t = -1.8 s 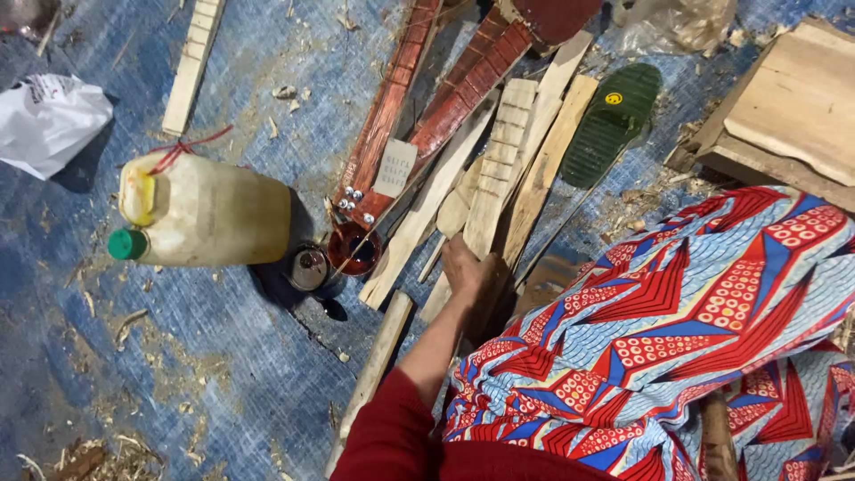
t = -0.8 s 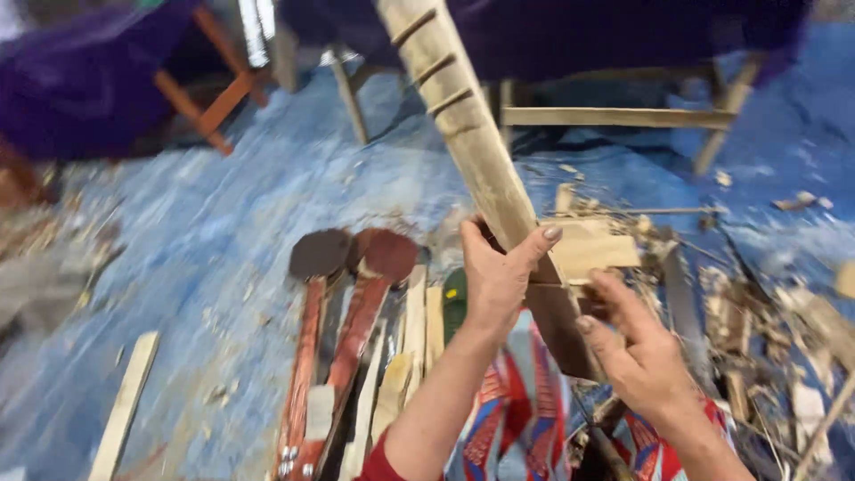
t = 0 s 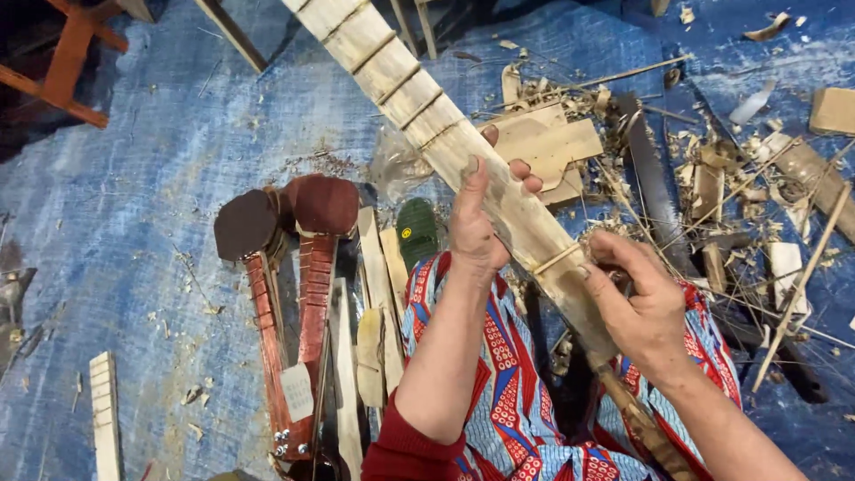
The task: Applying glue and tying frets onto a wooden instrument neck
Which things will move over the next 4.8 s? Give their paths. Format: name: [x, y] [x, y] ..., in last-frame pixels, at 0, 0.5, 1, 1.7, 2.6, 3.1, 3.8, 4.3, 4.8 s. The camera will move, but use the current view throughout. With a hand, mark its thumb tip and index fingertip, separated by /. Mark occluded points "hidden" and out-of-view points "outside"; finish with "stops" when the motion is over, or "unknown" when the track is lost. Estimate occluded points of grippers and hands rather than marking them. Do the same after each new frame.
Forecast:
pale wooden instrument neck: [470, 167] [437, 163] [415, 152] [423, 163] [420, 167] [380, 179] [353, 205] stops
curved billhook knife with wooden handle: [615, 390] [615, 390] [615, 390] [615, 390] [615, 390] [606, 373] [655, 329] [574, 379] [551, 372]
small thin wooden fret stick: [556, 259] [550, 249] [537, 247] [520, 260] [529, 261] [487, 247] [462, 245] hidden hidden
left hand: [471, 160]/[505, 147] [475, 175]/[478, 141] [468, 174]/[466, 150] [460, 172]/[461, 160] [448, 172]/[458, 164] [406, 179]/[410, 171] [368, 199]/[376, 188] [376, 202]/[388, 192] [374, 204]/[395, 196]
right hand: [580, 269]/[593, 238] [533, 268]/[567, 224] [519, 272]/[553, 223] [507, 274]/[525, 240] [529, 275]/[539, 243] [567, 329]/[574, 314] [667, 350]/[639, 325] [526, 325]/[518, 248] [492, 328]/[495, 246]

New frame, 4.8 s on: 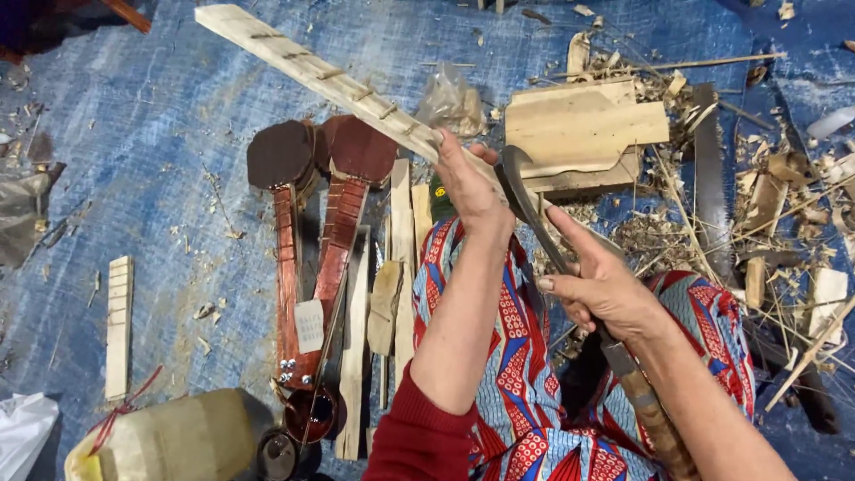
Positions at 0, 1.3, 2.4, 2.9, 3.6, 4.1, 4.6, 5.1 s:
pale wooden instrument neck: [417, 138] [474, 131] [489, 135] [534, 113] [607, 152] [606, 147] [598, 143] [610, 149]
curved billhook knife with wooden handle: [601, 331] [641, 326] [627, 390] stops
small thin wooden fret stick: hidden [537, 223] hidden [669, 164] [607, 173] [598, 175] [592, 172] [596, 181]
left hand: [437, 137]/[454, 137] [488, 123]/[497, 106] [434, 130]/[522, 100] [499, 142]/[593, 151] [568, 189]/[577, 166] [561, 166]/[579, 150] [611, 178]/[603, 150] [613, 175]/[616, 160]
right hand: [536, 284]/[550, 206] [595, 277]/[605, 212] [584, 309]/[593, 300] [697, 167]/[703, 151] [637, 181]/[643, 172] [626, 184]/[632, 172] [625, 177]/[627, 168] [629, 181]/[640, 173]

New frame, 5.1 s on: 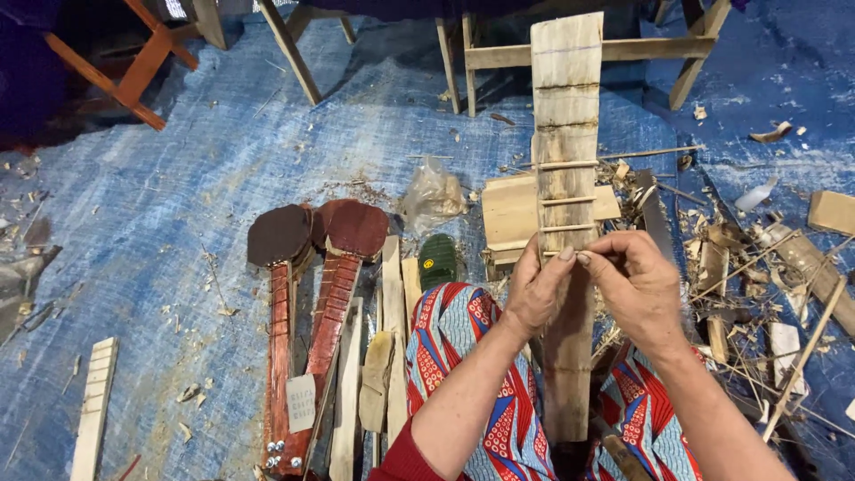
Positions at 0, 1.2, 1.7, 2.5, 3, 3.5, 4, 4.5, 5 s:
pale wooden instrument neck: [568, 230] [575, 234] [589, 242] [580, 246] [583, 242] [584, 242] [582, 245] [509, 227] [512, 241]
curved billhook knife with wooden handle: [616, 448] [616, 448] [616, 448] [616, 448] [616, 448] [616, 448] [616, 448] [616, 448] [606, 396]
small thin wooden fret stick: [561, 254] [568, 261] [582, 263] [584, 267] [583, 270] [582, 270] [584, 273] [520, 241] [520, 238]
left hand: [573, 250]/[574, 238] [585, 255]/[582, 240] [598, 272]/[581, 244] [583, 266]/[586, 254] [580, 265]/[586, 249] [584, 266]/[580, 239] [577, 268]/[582, 252] [510, 237]/[533, 236] [508, 236]/[517, 228]
right hand: [587, 254]/[594, 247] [579, 260]/[586, 250] [592, 261]/[595, 249] [589, 267]/[591, 253] [589, 270]/[592, 250] [587, 268]/[593, 251] [589, 270]/[593, 253] [575, 321]/[575, 314] [599, 392]/[595, 368]

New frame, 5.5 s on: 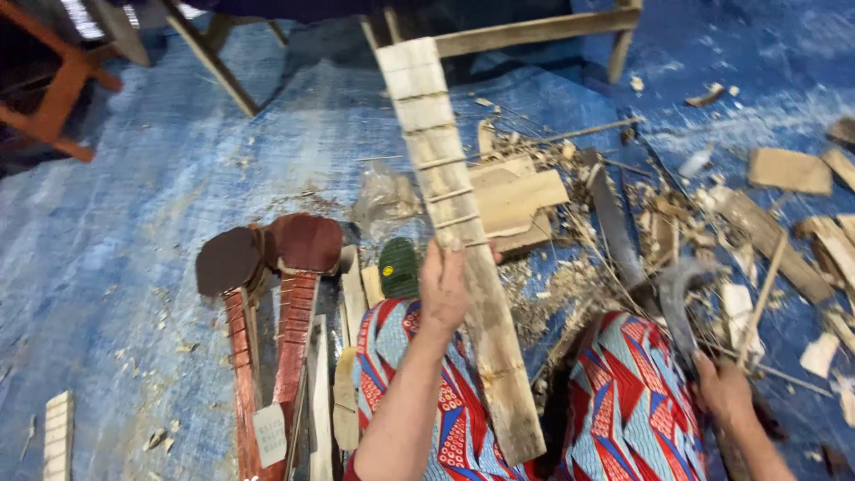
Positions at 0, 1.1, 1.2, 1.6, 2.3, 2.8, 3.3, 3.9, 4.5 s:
pale wooden instrument neck: [462, 247] [477, 250] [474, 250] [478, 260] [476, 265] [488, 255] [513, 239] [498, 228] [495, 225]
curved billhook knife with wooden handle: [697, 358] [693, 327] stops
small thin wooden fret stick: [470, 244] [480, 249] [475, 245] [472, 242] [456, 250] [472, 235] [444, 191] [420, 151] [443, 149]
left hand: [457, 244]/[464, 236] [461, 245]/[475, 232] [458, 242]/[474, 233] [454, 240]/[474, 232] [468, 241]/[466, 237] [486, 238]/[444, 222] [388, 154]/[387, 155] [398, 142]/[406, 146] [418, 136]/[426, 140]
right hand: [698, 351]/[702, 373] [519, 331]/[509, 324] [514, 334]/[508, 317] [516, 331]/[515, 308] [515, 331]/[517, 308] [530, 312]/[528, 295] [526, 259]/[535, 244] [509, 242]/[523, 237] [508, 245]/[519, 238]

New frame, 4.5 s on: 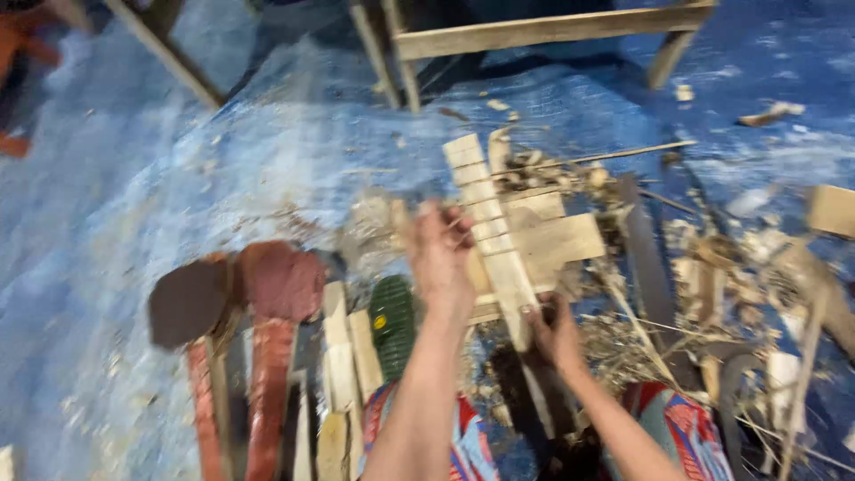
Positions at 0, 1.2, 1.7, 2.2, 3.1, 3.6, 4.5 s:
small thin wooden fret stick: [457, 222] hidden hidden [502, 232] [522, 241] hidden hidden
small white glue bottle: [751, 202] [751, 202] [739, 203] [714, 244] [647, 352] [595, 353] [530, 354]
small white bottle cap: [774, 191] [774, 191] [758, 190] [735, 231] [671, 341] [607, 338] [499, 363]
left hand: [424, 206]/[435, 206] [479, 209]/[480, 205] [493, 213]/[493, 212] [497, 237]/[497, 229] [524, 246]/[523, 245] [569, 342]/[571, 324] [515, 336]/[516, 324]
right hand: [525, 308]/[538, 297] [735, 205]/[785, 192] [719, 207]/[740, 200] unknown

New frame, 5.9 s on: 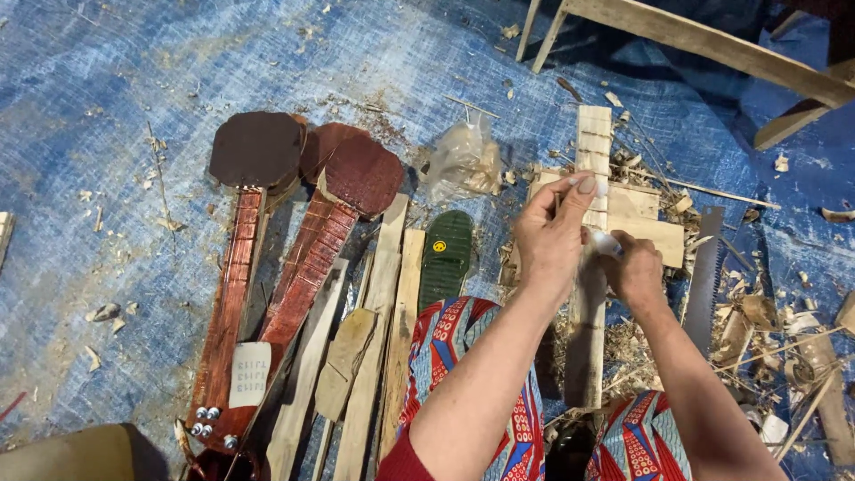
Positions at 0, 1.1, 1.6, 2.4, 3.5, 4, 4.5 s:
small thin wooden fret stick: hidden hidden hidden [592, 224] [596, 221] [549, 215] [503, 209]
small white glue bottle: [605, 243] [607, 238] [606, 236] [626, 240] [628, 242] [584, 272] [477, 305]
small white bottle cap: [598, 186] [609, 188] [609, 187] [605, 190] [604, 187] [517, 167] [512, 170]
left hand: [592, 180]/[589, 178] [604, 178]/[598, 176] [605, 179]/[599, 177] [591, 182]/[591, 180] [589, 180]/[592, 177] [499, 161]/[515, 164] [487, 164]/[508, 158]
right hand: [601, 258]/[612, 236] [610, 255]/[615, 228] [609, 253]/[614, 225] [635, 254]/[631, 228] [635, 255]/[634, 229] [571, 288]/[590, 264] [468, 315]/[479, 295]

